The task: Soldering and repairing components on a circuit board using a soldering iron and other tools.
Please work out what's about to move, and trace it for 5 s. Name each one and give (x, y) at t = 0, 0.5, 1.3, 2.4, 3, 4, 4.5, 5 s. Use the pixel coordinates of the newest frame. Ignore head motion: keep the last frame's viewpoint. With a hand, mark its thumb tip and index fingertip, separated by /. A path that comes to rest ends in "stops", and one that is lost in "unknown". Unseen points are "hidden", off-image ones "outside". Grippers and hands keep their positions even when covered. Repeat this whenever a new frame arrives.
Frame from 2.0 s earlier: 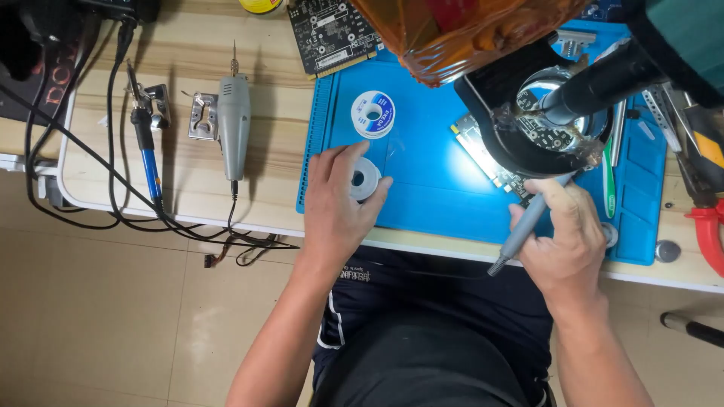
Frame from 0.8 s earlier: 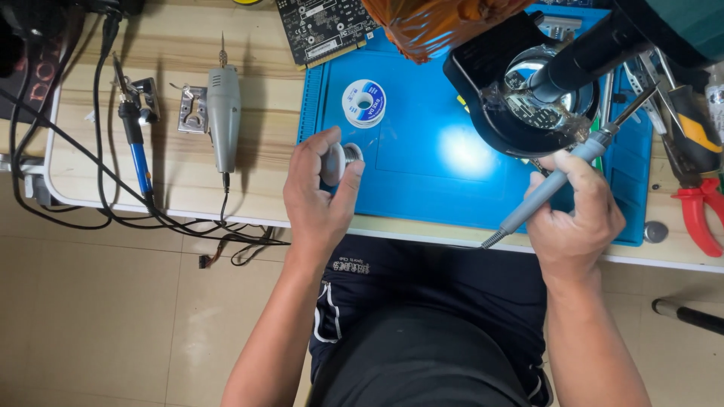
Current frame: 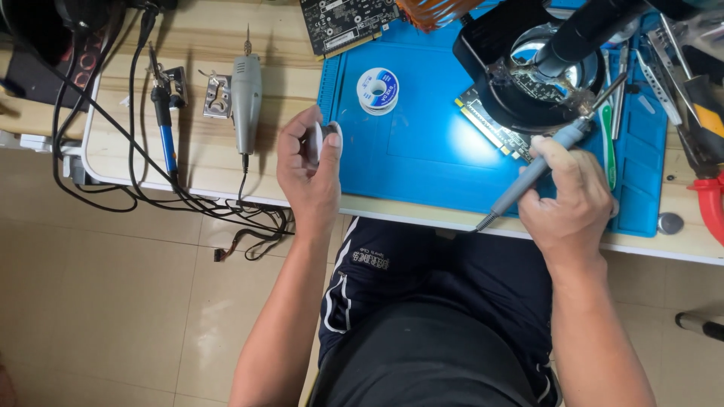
gray soldering iron: (541, 165) (543, 171) (607, 167) (607, 169) (553, 161) (617, 157) (629, 160) (625, 161)
plain white solder spool: (322, 142) (335, 142) (350, 140) (354, 144) stops
blue-labeled solder spool: (378, 90) (378, 90) (378, 90) (362, 98) (338, 85) stops
dark circuit board with gold connector: (506, 120) (506, 120) (506, 120) (506, 120) (516, 124) (558, 103) (564, 107) (566, 107)
left hand: (333, 136)/(316, 113) (355, 140)/(347, 114) (364, 143)/(355, 118) (378, 117)/(369, 62) (357, 99)/(334, 49) (459, 187)/(454, 140) (475, 180)/(465, 124) (462, 164)/(458, 112)
right hand: (537, 158)/(539, 141) (528, 160)/(543, 143) (589, 160)/(592, 144) (587, 165)/(597, 147) (510, 177)/(554, 138) (585, 150)/(621, 131) (595, 148)/(636, 130) (593, 149)/(633, 133)

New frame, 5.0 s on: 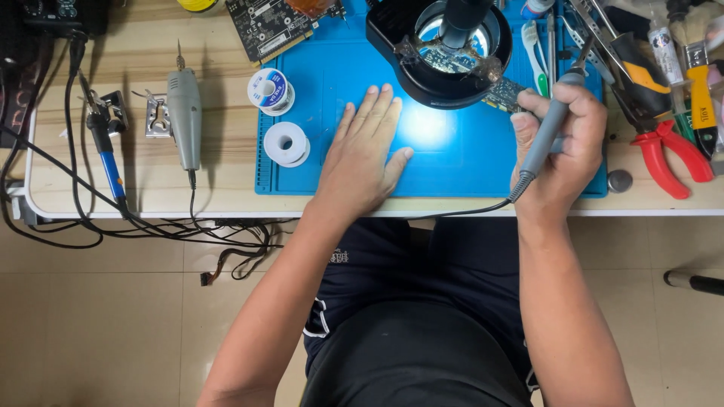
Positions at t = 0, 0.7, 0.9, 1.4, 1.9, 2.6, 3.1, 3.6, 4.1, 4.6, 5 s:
gray soldering iron: (552, 123) (547, 125) (547, 125) (548, 124) (547, 124) (543, 125) (518, 129) (492, 134) (478, 139) (494, 155) (540, 143)
dark circuit board with gold connector: (481, 76) (478, 75) (478, 75) (478, 76) (478, 76) (478, 79) (469, 103) (454, 107) (449, 111) (456, 114) (464, 128)
left hand: (409, 150)/(397, 99) (399, 150)/(426, 120) (404, 150)/(422, 125) (408, 147)/(421, 127) (403, 153)/(419, 140) (403, 154)/(407, 149) (391, 131)/(393, 136) (401, 122)/(399, 127) (408, 128)/(399, 131) (410, 128)/(399, 133) (409, 122)/(401, 136)
right hand: (520, 115)/(554, 94) (515, 117)/(551, 95) (515, 117)/(550, 95) (515, 117)/(552, 94) (515, 117)/(550, 95) (509, 118)/(545, 97) (474, 130)/(516, 102) (455, 146)/(484, 114) (456, 149)/(469, 118) (469, 149)/(471, 116) (516, 139)/(513, 104)

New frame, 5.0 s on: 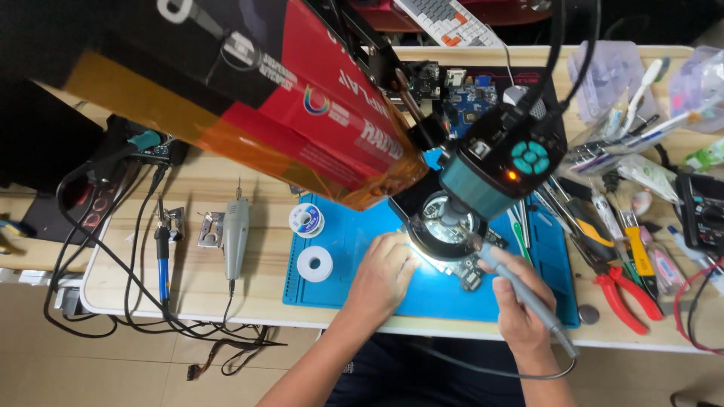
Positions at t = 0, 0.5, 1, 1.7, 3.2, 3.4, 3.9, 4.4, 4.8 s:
gray soldering iron: (516, 285) (508, 287) (509, 288) (508, 292) (508, 298) stops
left hand: (416, 256)/(409, 264) (416, 253)/(412, 260) (408, 242)/(405, 252) (410, 243)/(411, 245) (413, 245)/(416, 241) stops
right hand: (498, 280)/(494, 251) (490, 276)/(484, 258) (491, 278)/(483, 260) (487, 281)/(478, 267) (485, 284)/(475, 272) stops

